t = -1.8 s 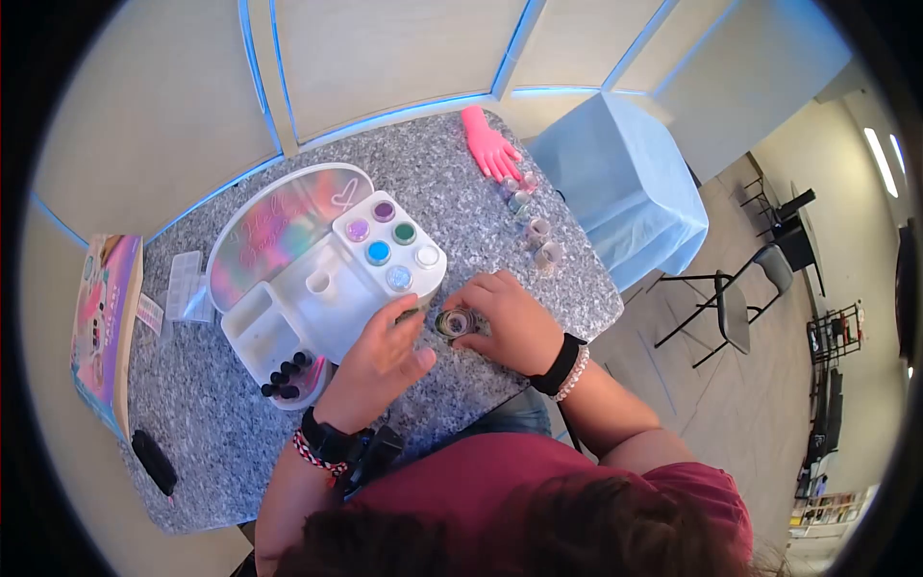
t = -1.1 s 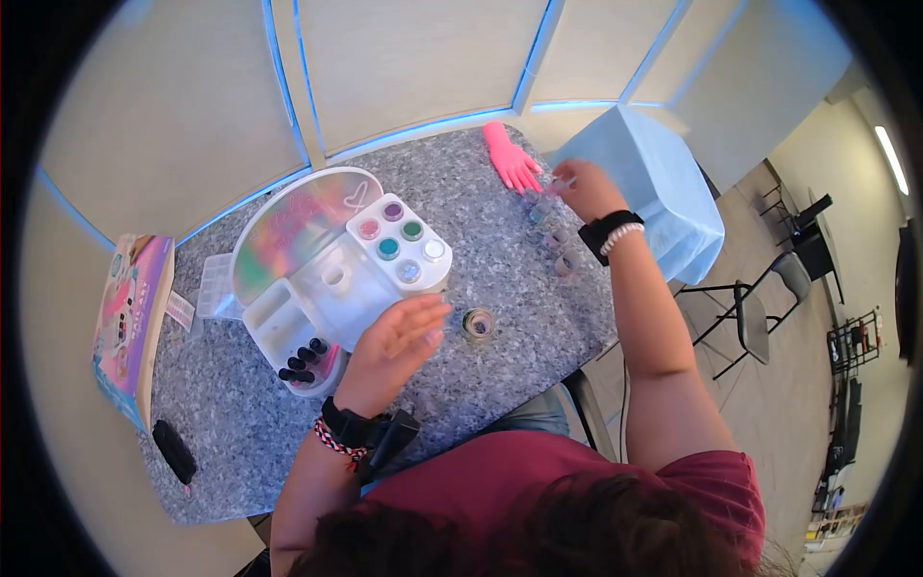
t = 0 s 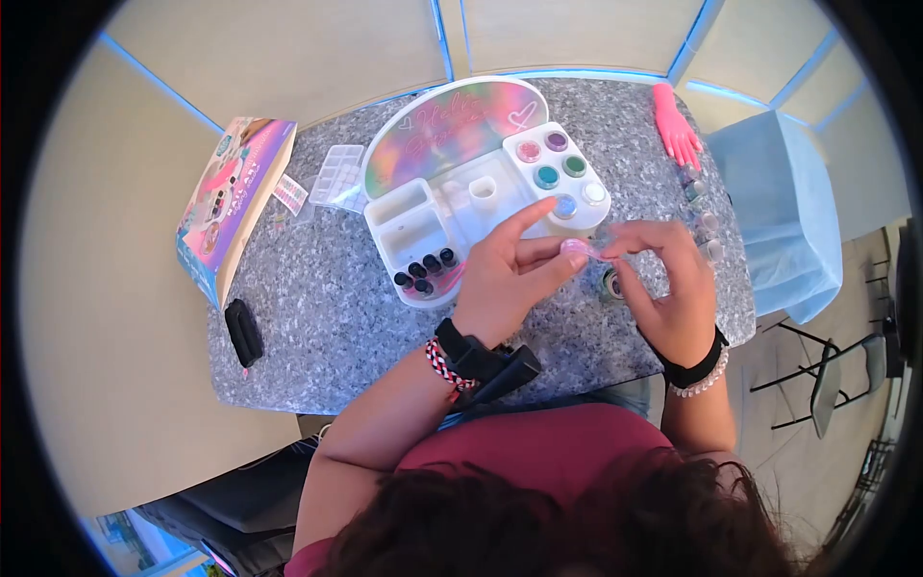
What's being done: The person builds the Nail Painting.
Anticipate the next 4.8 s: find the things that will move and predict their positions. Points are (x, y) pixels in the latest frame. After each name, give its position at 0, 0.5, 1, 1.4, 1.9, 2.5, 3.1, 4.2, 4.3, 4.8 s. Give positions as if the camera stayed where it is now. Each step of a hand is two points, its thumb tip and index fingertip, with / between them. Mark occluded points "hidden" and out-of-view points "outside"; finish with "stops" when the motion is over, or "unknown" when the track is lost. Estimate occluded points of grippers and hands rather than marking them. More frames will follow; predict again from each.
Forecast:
pink nail foil strip: (577, 250) (565, 246) (564, 244) (559, 246) (595, 315) (599, 282) (620, 268) (607, 305) (610, 294) (606, 297)
left hand: (574, 256)/(557, 202) (563, 246)/(529, 189) (564, 251)/(537, 188) (569, 255)/(542, 184) (600, 331)/(584, 225) (607, 291)/(579, 219) (594, 278)/(564, 200) (610, 322)/(580, 220) (609, 304)/(573, 210) (601, 296)/(584, 233)
right hand: (625, 258)/(620, 240) (580, 291)/(576, 229) (574, 288)/(570, 234) (579, 300)/(577, 244) (608, 301)/(594, 292) (607, 300)/(616, 279) (670, 263)/(664, 264) (626, 299)/(625, 293) (630, 300)/(631, 293) (611, 302)/(611, 289)

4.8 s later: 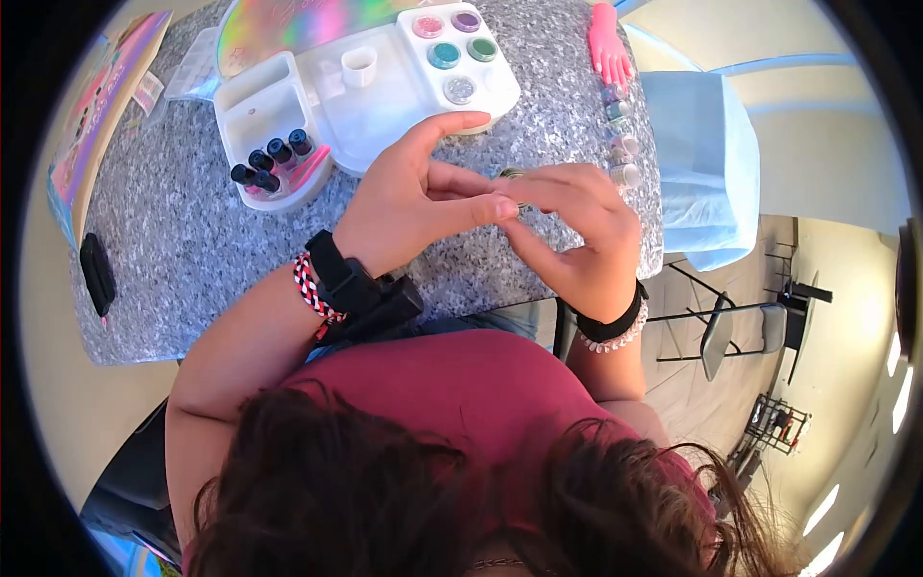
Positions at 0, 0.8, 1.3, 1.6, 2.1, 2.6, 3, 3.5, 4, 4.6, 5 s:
green patterned nail foil roll: (511, 179) (511, 179) (526, 195) (497, 163) (239, 95) (254, 126) (255, 129) stops
lavender dotted nail foil roll: (625, 176) (625, 176) (625, 176) (625, 176) (632, 178) (640, 181) (646, 183) (520, 163) (490, 176) (494, 149) (467, 142)
left hand: (500, 198)/(484, 122) (474, 134)/(479, 122) (469, 125)/(475, 104) (494, 196)/(476, 133) (228, 124)/(211, 91) (232, 149)/(236, 98) (369, 113)/(373, 67) (492, 182)/(482, 87) (476, 195)/(477, 78) (469, 165)/(444, 65) (455, 157)/(440, 91)
right hand: (512, 208)/(515, 191) (524, 212)/(533, 148) (513, 223)/(519, 160) (506, 191)/(525, 132) (583, 215)/(612, 159) (644, 203)/(675, 163) (635, 182)/(660, 163) (536, 194)/(584, 137) (494, 208)/(532, 124) (513, 183)/(552, 121) (638, 146)/(664, 129)

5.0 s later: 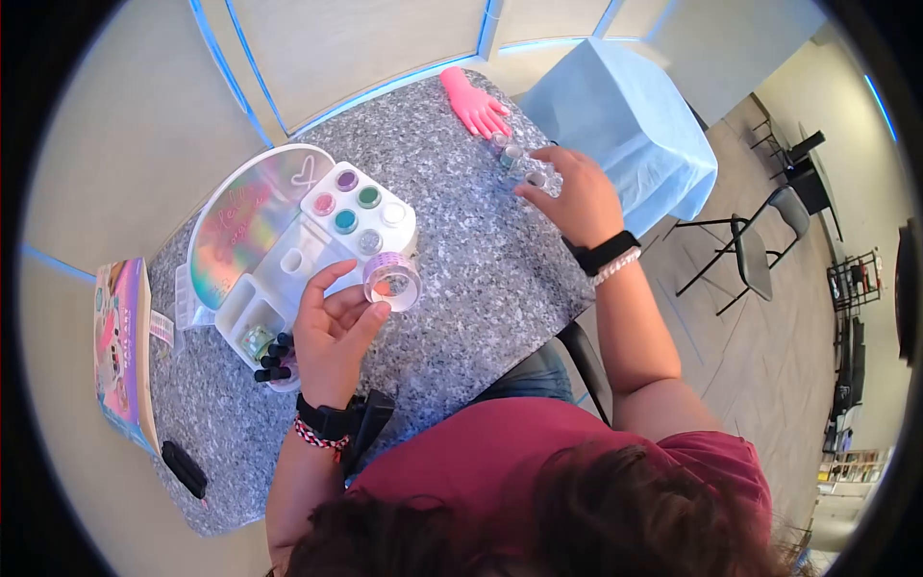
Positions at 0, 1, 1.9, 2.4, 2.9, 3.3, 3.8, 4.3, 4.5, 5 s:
lavender dotted nail foil roll: (391, 281) (392, 293) (397, 304) (368, 289) (380, 284) (373, 282) (369, 288) (371, 294) (376, 294) (363, 299)
clear patterned nail foil roll: (542, 177) (414, 293) (415, 304) hidden hidden hidden hidden hidden hidden hidden
silver-teal nail foil roll: (512, 160) (512, 160) (512, 160) (512, 160) (517, 149) (436, 236) (387, 286) (392, 286) (391, 288) (384, 296)
left hand: (382, 302)/(350, 259) (395, 310)/(358, 268) (395, 317)/(354, 264) (367, 304)/(321, 257) (368, 298)/(331, 251) (361, 293)/(336, 257) (364, 298)/(337, 262) (374, 300)/(341, 260) (369, 302)/(338, 257) (361, 307)/(306, 260)
right hand: (527, 184)/(540, 151) (421, 314)/(395, 289) (410, 299)/(417, 234) (403, 293)/(409, 239) (510, 155)/(520, 121) (437, 256)/(419, 227) (395, 301)/(384, 280) (392, 309)/(366, 271) (374, 317)/(358, 247) (380, 313)/(378, 244)

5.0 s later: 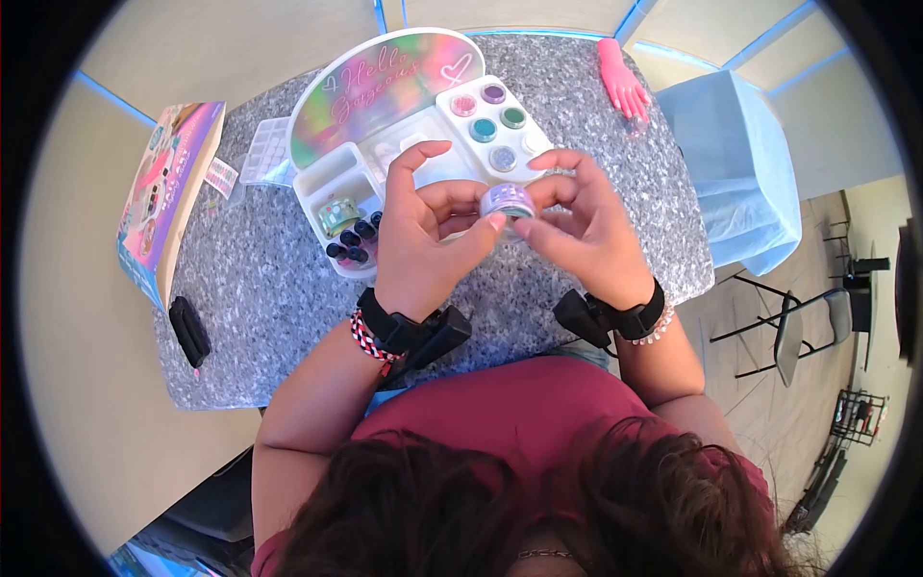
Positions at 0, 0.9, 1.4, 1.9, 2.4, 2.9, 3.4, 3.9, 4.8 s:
lavender dotted nail foil roll: (508, 205) (515, 261) (499, 250) stops
purple floral nail foil strip: (636, 125) (646, 119) (594, 149) (504, 210) (491, 188) (534, 276) (484, 194) (499, 218) (503, 214)
left hand: (497, 213)/(447, 145) (513, 264)/(496, 204) (500, 233)/(481, 205) (501, 213)/(499, 198) (457, 174)/(507, 173) (525, 283)/(532, 243) (467, 195)/(513, 176) (478, 207)/(524, 196) (476, 210)/(531, 200)
right hand: (516, 226)/(534, 160) (630, 117)/(638, 96) (587, 163)/(602, 120) (513, 236)/(501, 172) (520, 214)/(528, 203) (545, 240)/(549, 230) (533, 248)/(537, 234) (505, 225)/(515, 205) (511, 249)/(553, 211)

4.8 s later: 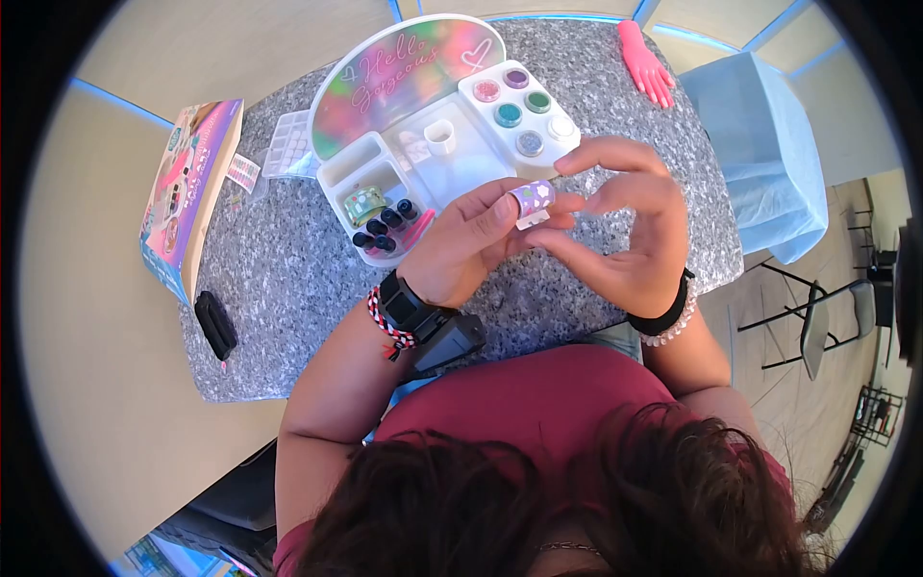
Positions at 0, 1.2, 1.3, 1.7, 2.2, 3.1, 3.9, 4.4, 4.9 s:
lavender dotted nail foil roll: (528, 236) (528, 236) (528, 236) (528, 236) (528, 236) (528, 236) (366, 159) (382, 186) (400, 147)
purple floral nail foil strip: (532, 199) (567, 292) (561, 274) (550, 233) (531, 223) hidden hidden hidden hidden
left hand: (505, 196)/(560, 185) (570, 312)/(571, 270) (563, 292)/(558, 260) (545, 234)/(553, 217) (429, 142)/(498, 130) (448, 140)/(517, 153) (349, 182)/(368, 132) (370, 198)/(399, 160) (344, 175)/(360, 157)
right hand: (541, 235)/(583, 195) (570, 270)/(560, 256) (581, 263)/(566, 253) (557, 242)/(547, 221) (540, 236)/(532, 210) (537, 270)/(508, 233) (564, 191)/(543, 131) (592, 172)/(574, 135) (610, 152)/(599, 131)

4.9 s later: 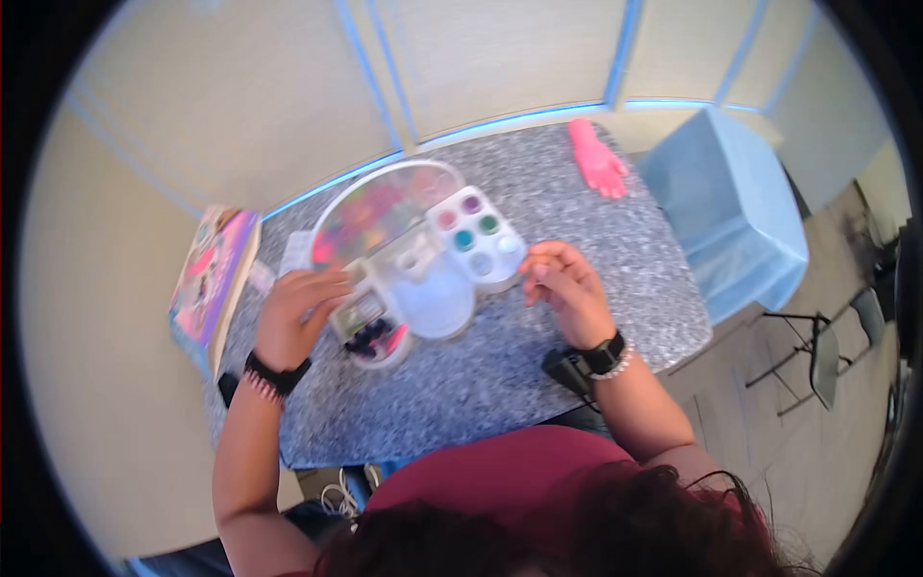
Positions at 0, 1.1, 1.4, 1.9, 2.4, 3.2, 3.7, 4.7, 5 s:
clear plastic compartment box: (297, 252) (297, 252) (303, 240) (301, 230) (331, 223) (361, 226) stops
sheet of nail adhesive tabs: (303, 293) (303, 293) (303, 293) (303, 293) (303, 293) (303, 293) (303, 293) (347, 247) hidden
left hand: (335, 298)/(345, 286) (266, 260)/(273, 259) (312, 243)/(289, 225) (303, 213)/(287, 203) (336, 215)/(314, 200) (344, 213)/(335, 192) (326, 280)/(310, 253) (348, 251)/(336, 243) (326, 261)/(306, 247)
right hand: (540, 264)/(531, 247) (550, 203)/(536, 192) (551, 199)/(545, 187) (547, 203)/(543, 188) (548, 201)/(541, 189) (550, 210)/(539, 195) (556, 257)/(545, 228) (570, 270)/(562, 249) (568, 269)/(554, 245)

